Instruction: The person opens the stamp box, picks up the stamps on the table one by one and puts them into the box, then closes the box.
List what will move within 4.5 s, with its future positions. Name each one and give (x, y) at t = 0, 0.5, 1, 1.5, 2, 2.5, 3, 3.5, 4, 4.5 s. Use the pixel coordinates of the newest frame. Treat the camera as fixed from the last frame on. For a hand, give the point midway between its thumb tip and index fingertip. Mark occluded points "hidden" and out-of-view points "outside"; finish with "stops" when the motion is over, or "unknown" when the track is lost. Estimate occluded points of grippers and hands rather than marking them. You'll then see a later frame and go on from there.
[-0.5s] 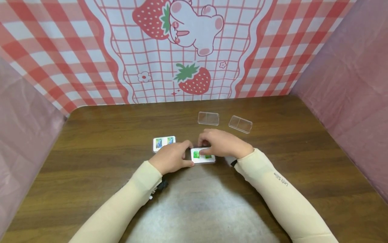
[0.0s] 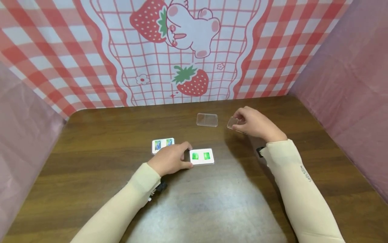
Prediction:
clear plastic lid: (238, 125) (239, 125) (239, 125) (238, 125) (239, 125) (238, 125) (216, 118) (211, 133) (202, 151) (201, 155)
right hand: (236, 124) (248, 129) (248, 130) (248, 131) (248, 131) (246, 127) (226, 123) (221, 136) (213, 153) (211, 157)

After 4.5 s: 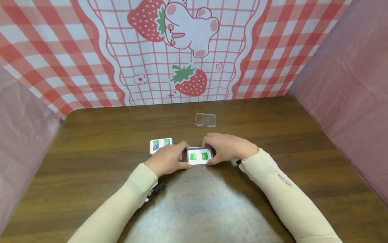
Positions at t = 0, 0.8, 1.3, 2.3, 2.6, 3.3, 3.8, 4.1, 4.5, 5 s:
green stamp: (193, 157) (193, 157) (193, 157) (210, 144) (224, 136) (231, 128) stops
white stamp box base with green stamps: (199, 157) (199, 157) (199, 157) (215, 146) (229, 137) (236, 130) stops
white stamp box base with blue stamps: (161, 145) (161, 145) (161, 145) (161, 145) (161, 145) (161, 145) (162, 145) (162, 145) (162, 146) (174, 151)
clear plastic lid: (199, 155) (199, 156) (200, 156) (215, 145) (229, 137) (236, 129) stops
left hand: (194, 158) (196, 157) (196, 156) (195, 156) (194, 156) (176, 143) (161, 145) (160, 147) (161, 148) (173, 152)
right hand: (209, 157) (208, 156) (208, 157) (223, 147) (236, 139) (244, 132) stops

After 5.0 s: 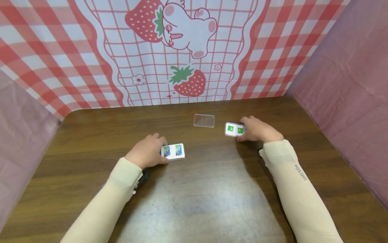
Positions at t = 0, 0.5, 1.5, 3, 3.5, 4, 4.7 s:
white stamp box base with blue stamps: (173, 152) (189, 158) stops
clear plastic lid: (204, 121) (204, 121) (204, 121) (205, 132) (198, 143) (192, 154) (191, 158)
left hand: (171, 153) (187, 160) (189, 160) (189, 160) (187, 160) (189, 153) (188, 161)
right hand: (242, 131) (241, 131) (215, 124) (214, 134) (207, 145) (202, 156) (201, 158)

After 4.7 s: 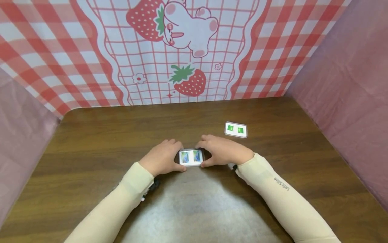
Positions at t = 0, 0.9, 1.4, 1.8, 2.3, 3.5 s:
right hand: (201, 157) (210, 150) (215, 146) (217, 145) (235, 131) unknown

